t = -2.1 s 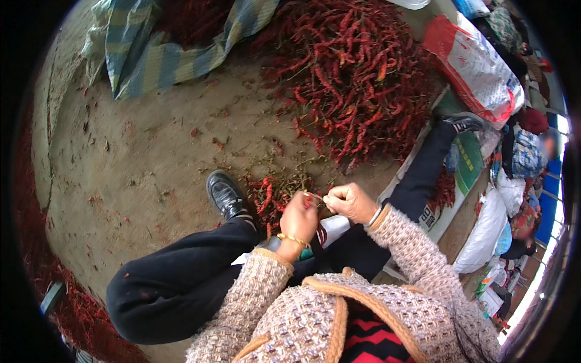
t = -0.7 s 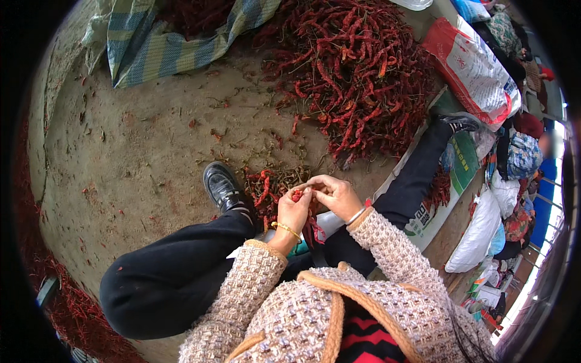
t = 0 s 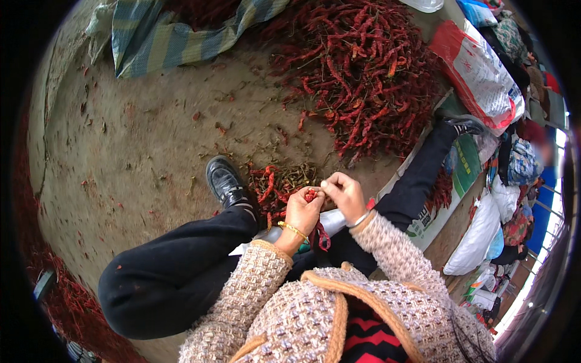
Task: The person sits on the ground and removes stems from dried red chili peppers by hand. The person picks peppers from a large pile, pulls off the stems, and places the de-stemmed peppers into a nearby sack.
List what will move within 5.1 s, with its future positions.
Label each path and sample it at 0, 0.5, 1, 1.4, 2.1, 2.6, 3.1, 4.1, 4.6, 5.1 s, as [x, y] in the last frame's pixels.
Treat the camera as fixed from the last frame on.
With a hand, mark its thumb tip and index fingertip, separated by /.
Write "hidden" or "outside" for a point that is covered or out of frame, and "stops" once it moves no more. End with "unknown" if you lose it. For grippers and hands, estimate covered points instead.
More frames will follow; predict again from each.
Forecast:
bunch of dried red chili peppers: [311, 197] [307, 197] [298, 198] [299, 197] [297, 195] [286, 197] [289, 193] [302, 196] [300, 197] [290, 195]
dried red chili pepper: hidden hidden hidden hidden [297, 109] [297, 109] [297, 165] hidden hidden hidden
left hand: [322, 192]/[323, 192] [318, 194]/[317, 192] [306, 187]/[310, 189] [308, 186]/[311, 191] [300, 186]/[302, 185] [291, 185]/[294, 188] [298, 180]/[298, 175] [318, 194]/[314, 192] [318, 194]/[312, 197] [307, 187]/[302, 189]
right hand: [322, 185]/[325, 188] [296, 116]/[295, 111] [314, 141]/[312, 143] [291, 127]/[294, 125] [306, 123]/[305, 118] [306, 132]/[304, 128] [308, 173]/[307, 171] [325, 137]/[329, 130] [305, 149]/[294, 139] [291, 144]/[297, 142]

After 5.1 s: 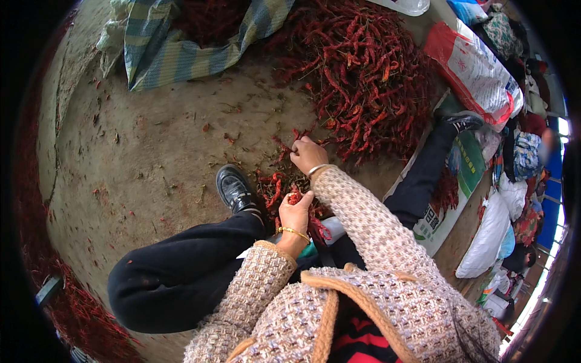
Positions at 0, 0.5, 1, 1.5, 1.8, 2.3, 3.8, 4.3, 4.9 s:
bunch of dried red chili peppers: [296, 199] [295, 200] [291, 197] [310, 203] [314, 216] [323, 226] [320, 219] [309, 222] [311, 215]
dried red chili pepper: hidden [303, 132] [299, 121] [316, 179] [310, 187] [326, 194] [322, 186] hidden hidden
left hand: [312, 191]/[308, 193] [303, 187]/[304, 190] [299, 185]/[300, 186] [321, 190]/[321, 194] [321, 198]/[324, 199] [333, 214]/[333, 215] [325, 202]/[330, 204] [315, 201]/[315, 204] [314, 202]/[316, 201]
right hand: [296, 152]/[302, 150] [316, 193]/[315, 190] [291, 132]/[306, 139] [322, 194]/[325, 189] [336, 196]/[335, 184] [338, 222]/[340, 226] [340, 208]/[329, 189] [313, 168]/[314, 160] [321, 201]/[316, 199]

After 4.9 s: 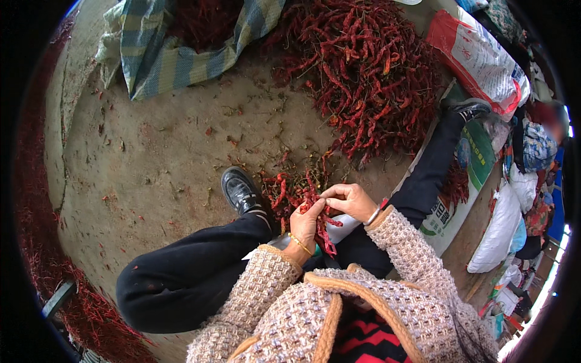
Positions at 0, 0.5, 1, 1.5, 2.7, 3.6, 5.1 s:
bunch of dried red chili peppers: [317, 214] [217, 29] hidden hidden hidden hidden hidden
blue and yellow striped sack: [186, 53] [186, 53] outside [205, 1] [215, 10] [174, 75] [174, 75]
left hand: [319, 201]/[321, 200] [208, 7]/[210, 10] [163, 52]/[155, 50] [211, 24]/[199, 33] [254, 39]/[258, 32] [294, 176]/[303, 179] [290, 175]/[296, 177]
right hand: [326, 200]/[321, 198] [334, 186]/[330, 187] [329, 192]/[328, 190] [333, 198]/[331, 199] [342, 186]/[340, 183] [308, 185]/[310, 192] [323, 150]/[331, 159]

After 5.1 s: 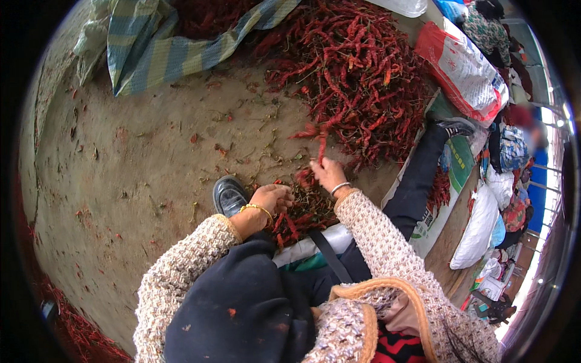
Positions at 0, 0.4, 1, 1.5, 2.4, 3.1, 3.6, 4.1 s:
long dried red chili pepper: [322, 147] [297, 183] [307, 203] hidden hidden hidden hidden hidden
left hand: [284, 188]/[290, 190] [289, 173]/[298, 170] [308, 210]/[307, 213] [294, 200]/[292, 205] [306, 206]/[304, 213] [287, 210]/[289, 213] [293, 187]/[291, 188] [291, 193]/[288, 199]
right hand: [315, 160]/[322, 168] [296, 196]/[300, 203] [314, 194]/[318, 216] [312, 174]/[317, 169] [313, 193]/[316, 207] [286, 182]/[297, 181] [291, 199]/[297, 204] [305, 153]/[309, 156]

